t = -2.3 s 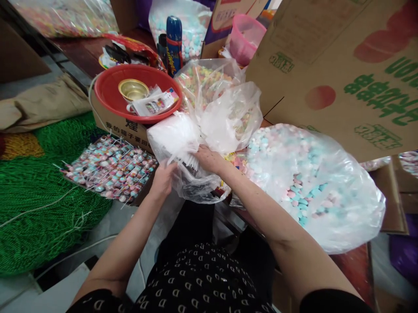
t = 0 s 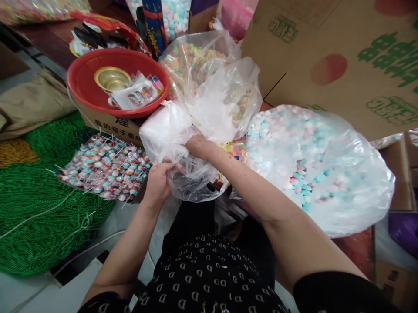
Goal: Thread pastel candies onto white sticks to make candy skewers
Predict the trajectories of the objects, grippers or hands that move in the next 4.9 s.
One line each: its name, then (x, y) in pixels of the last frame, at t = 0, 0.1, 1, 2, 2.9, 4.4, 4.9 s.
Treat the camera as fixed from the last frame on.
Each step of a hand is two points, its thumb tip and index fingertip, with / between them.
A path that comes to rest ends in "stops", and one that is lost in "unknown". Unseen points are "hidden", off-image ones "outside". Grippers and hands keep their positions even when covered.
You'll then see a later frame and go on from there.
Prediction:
bundle of white sticks: (183, 150) (184, 151) (207, 148) (292, 147) outside (401, 291) outside
clear plastic bag of white sticks: (178, 150) (177, 150) (180, 150) (191, 125) (271, 197) stops
plastic bag of pastel candies: (317, 168) (317, 168) (317, 168) (317, 168) (317, 168) (322, 170) (331, 176)
left hand: (175, 164)/(171, 162) (174, 164)/(171, 163) (179, 159)/(157, 140) (210, 147)/(202, 136) (275, 179)/(261, 173) (293, 222)/(295, 219) (297, 244)/(309, 241)
right hand: (187, 148)/(176, 145) (189, 147)/(182, 149) (196, 147)/(192, 145) (319, 136)/(309, 138) outside (381, 263)/(386, 266) outside

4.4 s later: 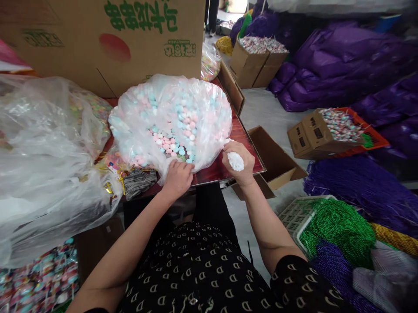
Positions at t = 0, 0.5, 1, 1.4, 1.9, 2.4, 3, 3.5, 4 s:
bundle of white sticks: (235, 160) (225, 152) (220, 154) (207, 159) (205, 157) (205, 149) (207, 155) (204, 154) (200, 161)
left hand: (190, 171)/(194, 168) (203, 182)/(211, 172) (207, 185)/(212, 170) (196, 169)/(194, 158) (199, 178)/(198, 181) (196, 169)/(195, 166) (197, 170)/(197, 166) (196, 167)/(194, 170) (181, 159)/(183, 160)
right hand: (220, 154)/(223, 153) (221, 147)/(229, 145) (210, 147)/(210, 149) (198, 154)/(197, 154) (194, 163)/(195, 164) (193, 158)/(194, 161) (208, 161)/(195, 150) (209, 161)/(193, 149) (199, 154)/(196, 146)

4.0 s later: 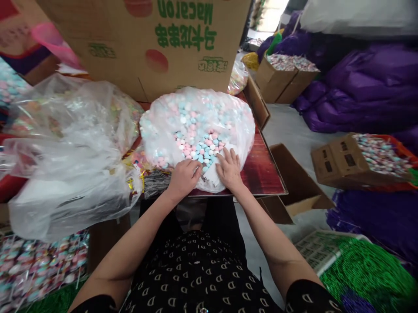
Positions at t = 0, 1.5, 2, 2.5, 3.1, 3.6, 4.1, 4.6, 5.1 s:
bundle of white sticks: (216, 171) (224, 164) stops
single white stick: hidden hidden hidden hidden hidden (220, 158) (215, 153) (202, 147) (197, 147)
left hand: (200, 167)/(201, 168) (182, 217)/(189, 215) (198, 229)/(196, 226) (197, 222)/(201, 222) (210, 171)/(206, 171) (205, 171)/(204, 175) (194, 155)/(192, 155) (190, 155)/(189, 155) (186, 156)/(186, 155)
right hand: (217, 164)/(215, 155) (249, 136)/(249, 134) (251, 136)/(250, 132) (260, 134)/(259, 129) (226, 158)/(219, 156) (217, 158)/(215, 152) (213, 149)/(208, 150) (202, 149)/(198, 147) (198, 152)/(198, 149)

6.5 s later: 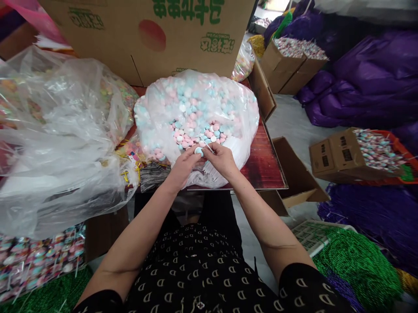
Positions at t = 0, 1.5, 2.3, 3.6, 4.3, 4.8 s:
single white stick: (207, 148) (206, 166) (215, 185) (213, 161) (201, 165) (201, 163)
blue and white macaron candy: (199, 151) (199, 152) (203, 165) (210, 157) hidden hidden
left hand: (203, 154)/(204, 147) (201, 154)/(200, 145) (203, 158)/(205, 151) (183, 156)/(188, 148) (181, 164)/(187, 166) (177, 166)/(180, 168)
right hand: (202, 150)/(204, 154) (206, 167)/(199, 172) (205, 165)/(199, 170) (207, 159)/(206, 165) (197, 163)/(196, 169) (199, 165)/(195, 166)

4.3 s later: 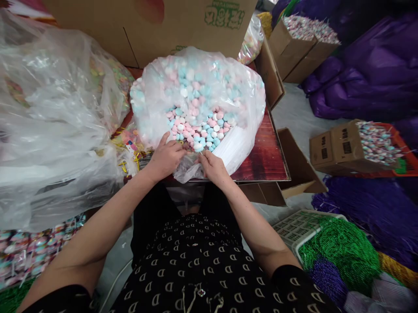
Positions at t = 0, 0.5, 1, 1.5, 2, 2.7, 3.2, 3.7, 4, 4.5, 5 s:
single white stick: (202, 156) (203, 154) (206, 156) (201, 158) (197, 158) (203, 161) (204, 161) (202, 162) (203, 161) (207, 151) (198, 143)
blue and white macaron candy: hidden hidden hidden (196, 154) (193, 153) (199, 156) (200, 156) (198, 157) (199, 156) (206, 144) (193, 140)
small orange gummy candy: hidden hidden hidden hidden hidden hidden (188, 149) (187, 144) (193, 149) (205, 137) hidden
left hand: (182, 155)/(188, 157) (177, 157)/(180, 158) (182, 151)/(185, 151) (182, 144)/(184, 142) (185, 147)/(190, 147) (182, 152)/(184, 152) (185, 153)/(186, 155) (187, 144)/(186, 145) (191, 148)/(191, 149) (183, 134)/(186, 133) (185, 142)/(183, 142)
right hand: (198, 154)/(198, 160) (201, 156)/(196, 157) (202, 154)/(200, 161) (199, 160)/(204, 171) (195, 159)/(196, 168) (202, 163)/(198, 169) (202, 164)/(199, 170) (202, 165)/(198, 171) (201, 164)/(197, 170) (205, 151)/(203, 157) (197, 146)/(197, 142)

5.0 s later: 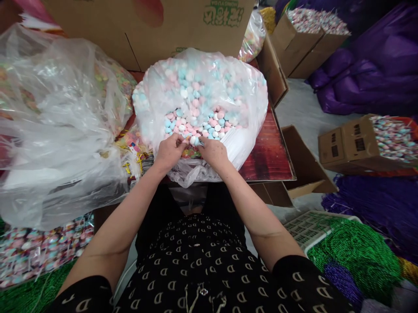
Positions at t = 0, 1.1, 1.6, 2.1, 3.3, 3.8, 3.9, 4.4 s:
single white stick: (199, 143) (205, 142) (207, 144) (204, 148) (208, 166) (206, 166) (206, 166) (199, 170)
blue and white macaron candy: (195, 141) (202, 135) (203, 135) (200, 140) (203, 161) (202, 160) (202, 160) (196, 163)
small orange gummy candy: hidden (198, 130) (199, 130) (196, 134) (199, 155) stops
pink and blue macaron candy: (185, 142) (195, 145) (196, 147) (198, 152) (193, 145) stops
left hand: (186, 143)/(184, 143) (199, 147)/(195, 142) (197, 149)/(195, 144) (196, 151)/(198, 145) (193, 144)/(191, 139) (195, 148)/(192, 142) (193, 148)/(193, 142) (193, 149)/(195, 144)
right hand: (198, 147)/(198, 142) (197, 144)/(198, 149) (199, 146)/(199, 149) (200, 150)/(198, 151) (208, 170)/(199, 169) (204, 170)/(198, 175) (204, 170)/(197, 174) (197, 169)/(191, 174)

